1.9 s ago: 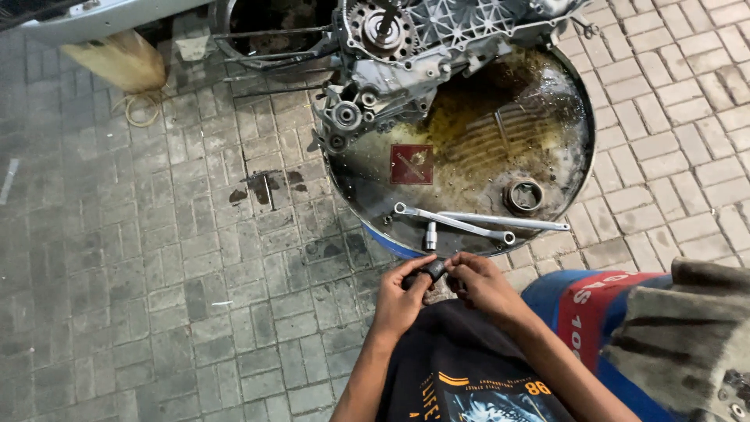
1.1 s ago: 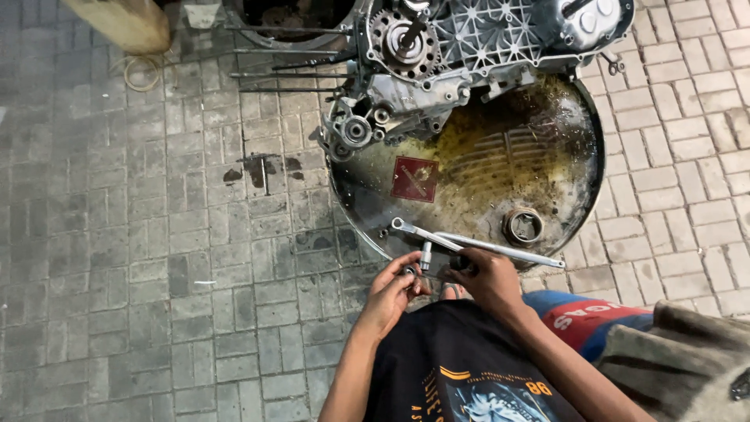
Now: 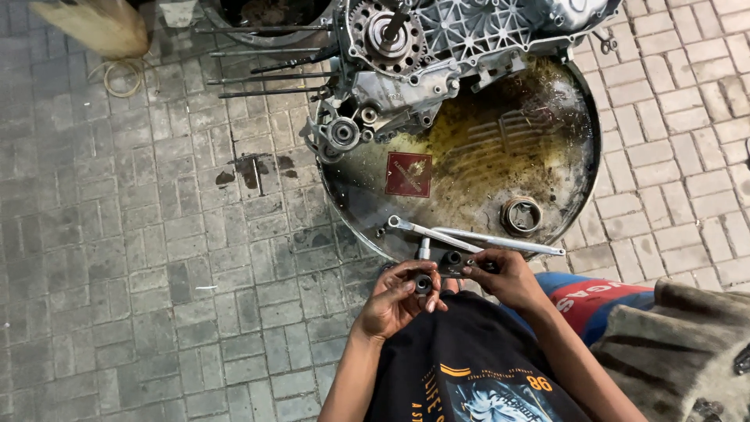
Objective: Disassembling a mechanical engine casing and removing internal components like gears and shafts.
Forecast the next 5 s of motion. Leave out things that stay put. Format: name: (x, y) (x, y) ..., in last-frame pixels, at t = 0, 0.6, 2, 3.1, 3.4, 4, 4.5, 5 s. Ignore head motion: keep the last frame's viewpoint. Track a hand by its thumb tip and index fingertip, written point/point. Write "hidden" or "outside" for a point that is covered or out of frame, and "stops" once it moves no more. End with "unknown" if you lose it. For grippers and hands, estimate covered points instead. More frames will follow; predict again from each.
small black socket: (486, 266) (485, 265) hidden (481, 260) (466, 266) (463, 274) stops
short dark metal shaft: (423, 284) (418, 278) (414, 270) (376, 231) (378, 230) (363, 250) (404, 264) (389, 275)
left hand: (415, 282)/(437, 265) (413, 266)/(429, 262) (407, 259)/(426, 252) (378, 242)/(374, 222) (384, 235)/(380, 228) (357, 248)/(369, 243) (387, 272)/(385, 255) (381, 292)/(377, 274)
right hand: (469, 269)/(468, 264) (463, 262)/(464, 251) (466, 263)/(460, 250) (462, 268)/(475, 269) (470, 262)/(474, 260) (469, 254)/(463, 238) (423, 278)/(433, 260) (415, 267)/(427, 286)

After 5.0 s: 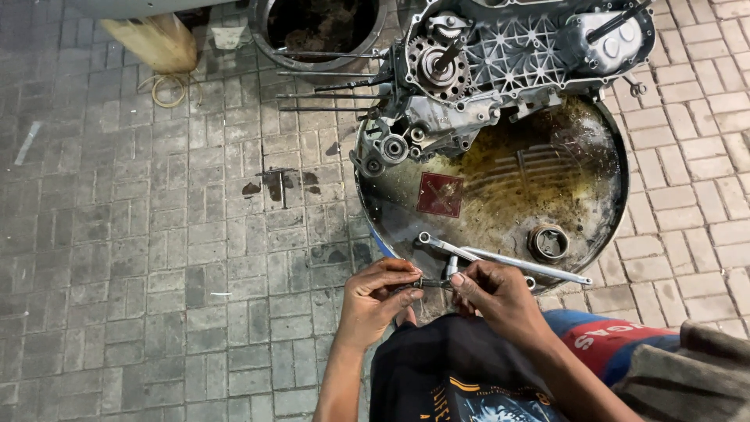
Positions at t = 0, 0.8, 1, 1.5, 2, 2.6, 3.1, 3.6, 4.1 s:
short dark metal shaft: (429, 282) (424, 281) (421, 282) (422, 287) (423, 288) (546, 336) outside outside hidden
left hand: (422, 297)/(419, 280) (413, 280)/(419, 266) (403, 280)/(406, 244) (405, 283)/(407, 250) (413, 287)/(400, 252) (529, 329)/(535, 314) outside outside outside
right hand: (454, 278)/(463, 297) (433, 286)/(444, 309) (432, 286)/(446, 309) (431, 293)/(445, 310) (430, 294)/(439, 313) (569, 349)/(560, 365) outside outside outside

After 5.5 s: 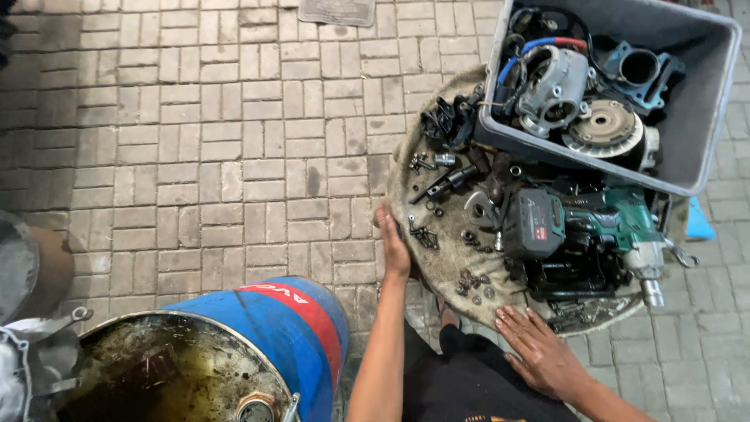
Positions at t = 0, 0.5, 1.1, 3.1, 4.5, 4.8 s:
dirty beige cloth: (451, 252) (451, 252) (451, 252) (446, 244) (441, 210) (441, 210)
left hand: (386, 219)/(385, 200) (388, 228)/(392, 210) (434, 293)/(424, 281) (468, 351)/(458, 335) (436, 299)/(426, 295) (440, 307)/(427, 298)
right hand: (504, 355)/(495, 321) (518, 365)/(510, 330) (528, 369)/(519, 341) (501, 347)/(491, 333) (470, 362)/(432, 317) (471, 359)/(439, 307)

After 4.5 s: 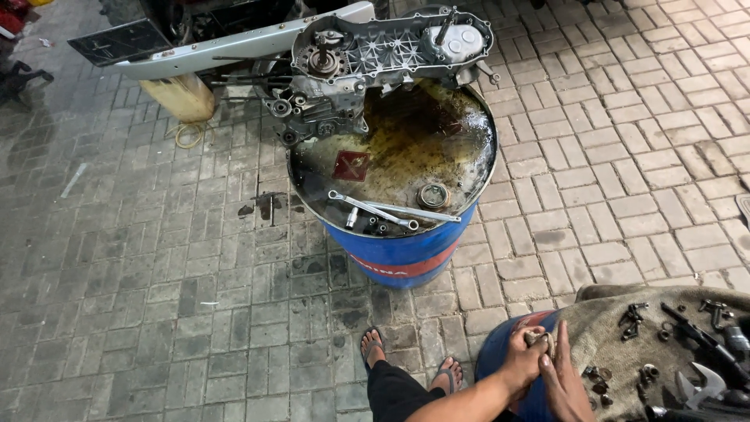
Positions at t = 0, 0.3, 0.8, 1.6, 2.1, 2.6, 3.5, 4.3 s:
dirty beige cloth: (627, 346) (626, 346) (612, 354) (598, 358) (600, 351) (616, 362) (625, 366) (625, 366)
left hand: (546, 338)/(544, 328) (547, 339)/(547, 328) (547, 341)/(550, 333) (525, 324)/(534, 318) (525, 320)/(535, 333) (525, 321)/(532, 324) (470, 335)/(455, 328) (523, 319)/(524, 307)
right hand: (543, 355)/(563, 320) (537, 360)/(572, 326) (531, 364)/(551, 329) (543, 360)/(563, 338) (553, 346)/(561, 366) (569, 387)/(576, 373) outside outside

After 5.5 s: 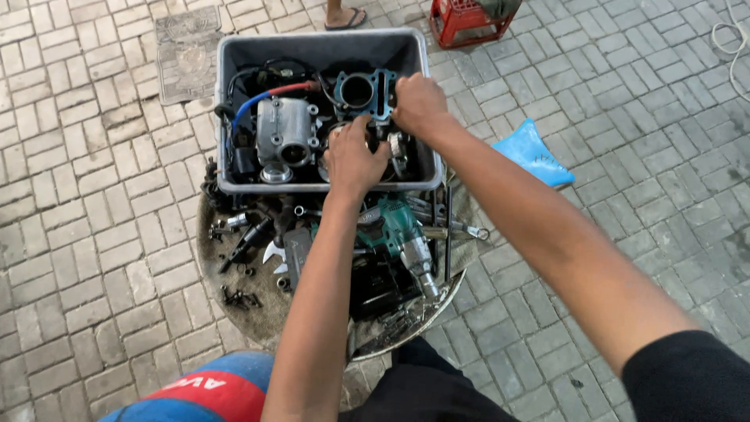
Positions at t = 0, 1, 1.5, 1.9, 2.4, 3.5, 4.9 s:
cylinder block with blue gasket: (362, 93) (360, 111) stops
left hand: (385, 145)/(369, 119) (345, 387)/(352, 380) (374, 364)/(371, 351) (384, 355)/(377, 342) (393, 362)/(384, 350) (386, 348)/(379, 330) outside
right hand: (398, 105)/(408, 98) (372, 351)/(379, 371) (407, 336)/(409, 330) (416, 325)/(413, 316) (412, 333)/(416, 322) (420, 327)/(421, 310) outside

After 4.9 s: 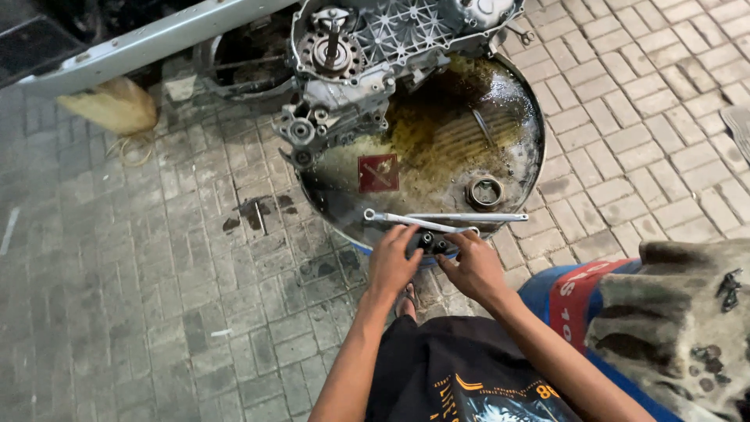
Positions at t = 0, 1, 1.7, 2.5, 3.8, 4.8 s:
large black socket: (427, 240) (424, 248) outside outside hidden hidden
small black socket: (441, 246) (467, 243) outside outside hidden hidden
dirty beige cloth: (674, 328) (674, 328) (674, 328) (674, 328) (713, 330) (696, 286)
left hand: (421, 252)/(420, 226) (431, 255)/(432, 243) outside outside (695, 357)/(644, 358) (405, 233)/(398, 217)
right hand: (440, 257)/(446, 239) (451, 250)/(459, 244) outside outside (651, 418)/(639, 376) (468, 239)/(461, 218)

